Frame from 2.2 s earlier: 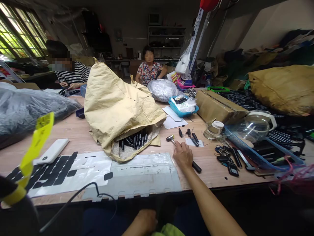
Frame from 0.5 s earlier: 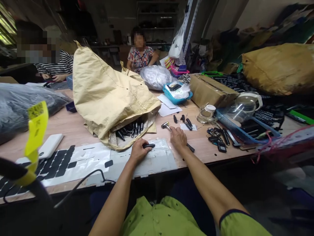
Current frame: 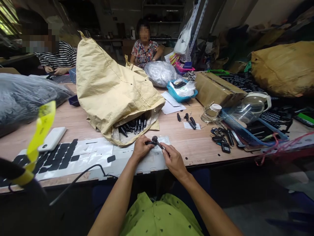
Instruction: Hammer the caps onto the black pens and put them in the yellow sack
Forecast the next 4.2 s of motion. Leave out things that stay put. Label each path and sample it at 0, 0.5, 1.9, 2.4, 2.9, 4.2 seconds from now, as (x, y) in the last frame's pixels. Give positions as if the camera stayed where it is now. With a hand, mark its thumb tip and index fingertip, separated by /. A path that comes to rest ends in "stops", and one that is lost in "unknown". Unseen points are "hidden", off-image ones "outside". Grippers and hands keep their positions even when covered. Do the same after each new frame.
small hammer with black handle: (165, 151) (166, 150) (180, 139) stops
right hand: (164, 150)/(157, 143) (165, 150)/(158, 143) (174, 133)/(172, 128) stops

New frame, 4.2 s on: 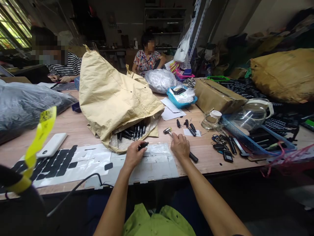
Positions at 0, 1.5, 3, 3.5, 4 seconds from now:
small hammer with black handle: (181, 146) (165, 156) (183, 144) stops
black pen: (142, 146) (150, 150) hidden hidden hidden
left hand: (143, 148)/(144, 143) (152, 153)/(153, 150) (154, 185)/(155, 178) unknown
right hand: (174, 140)/(172, 134) (164, 157)/(158, 150) (176, 138)/(173, 133) stops

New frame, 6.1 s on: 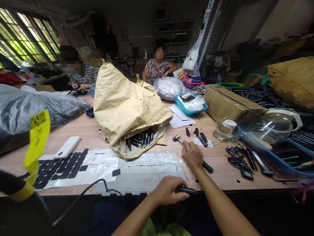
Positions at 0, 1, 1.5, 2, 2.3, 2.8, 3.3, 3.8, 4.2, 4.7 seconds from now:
small hammer with black handle: (193, 154) (193, 154) (193, 154) (192, 154) (193, 154) (192, 153) (189, 152) (171, 166) (173, 169) (192, 154)
black pen: (185, 190) (185, 190) (185, 190) (185, 191) (185, 191) (157, 156) (157, 157) stops
left hand: (188, 197)/(187, 192) (185, 198)/(185, 192) (187, 198)/(187, 192) (188, 198)/(186, 192) (188, 199)/(187, 192) (159, 158)/(159, 155) stops
right hand: (185, 147)/(182, 142) (185, 147)/(182, 142) (185, 147)/(182, 142) (185, 147)/(182, 142) (185, 147)/(182, 142) (185, 146)/(182, 142) (185, 149)/(180, 140) (170, 167)/(163, 157) (172, 167)/(165, 158) (184, 147)/(180, 141)

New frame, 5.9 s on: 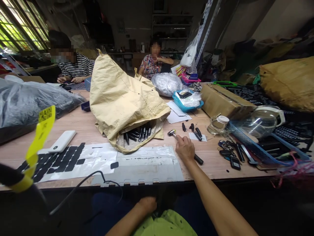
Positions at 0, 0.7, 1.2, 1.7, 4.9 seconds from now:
small hammer with black handle: (185, 147) (186, 148) (184, 147) (177, 152) (187, 146)
black pen: hidden (126, 137) (154, 152) (154, 152) hidden
left hand: (160, 203)/(164, 200) (128, 139)/(126, 142) (154, 154)/(154, 151) (154, 154)/(155, 152) (181, 214)/(181, 207)
right hand: (178, 142)/(175, 135) (179, 141)/(176, 135) (178, 142)/(175, 136) (175, 151)/(169, 142) (180, 140)/(178, 135)

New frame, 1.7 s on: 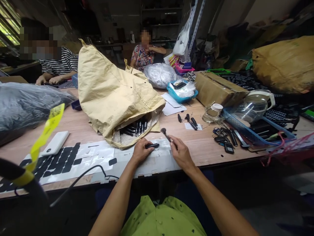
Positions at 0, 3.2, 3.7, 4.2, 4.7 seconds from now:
small hammer with black handle: (174, 144) (183, 138) stops
black pen: hidden hidden hidden (125, 132) (151, 146)
left hand: (152, 148)/(153, 145) (181, 199)/(181, 193) (127, 132)/(127, 132) (127, 133)/(126, 130) (153, 149)/(153, 144)
right hand: (172, 142)/(166, 135) (176, 132)/(174, 127) stops

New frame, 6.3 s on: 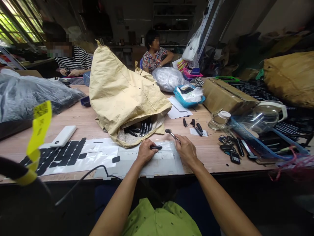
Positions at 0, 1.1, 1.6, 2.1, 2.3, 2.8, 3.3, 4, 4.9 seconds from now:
small hammer with black handle: (180, 143) (184, 142) (184, 143) (184, 143) (184, 143) (184, 142) (184, 142) (168, 152) (186, 141)
black pen: hidden hidden hidden hidden hidden (133, 130) (154, 147) stops
right hand: (178, 141)/(173, 135) (178, 136)/(176, 131) (178, 137)/(176, 131) (178, 137)/(176, 132) (177, 137)/(176, 131) (177, 136)/(176, 131) (178, 136)/(175, 131) (167, 152)/(160, 145) (180, 135)/(176, 131)

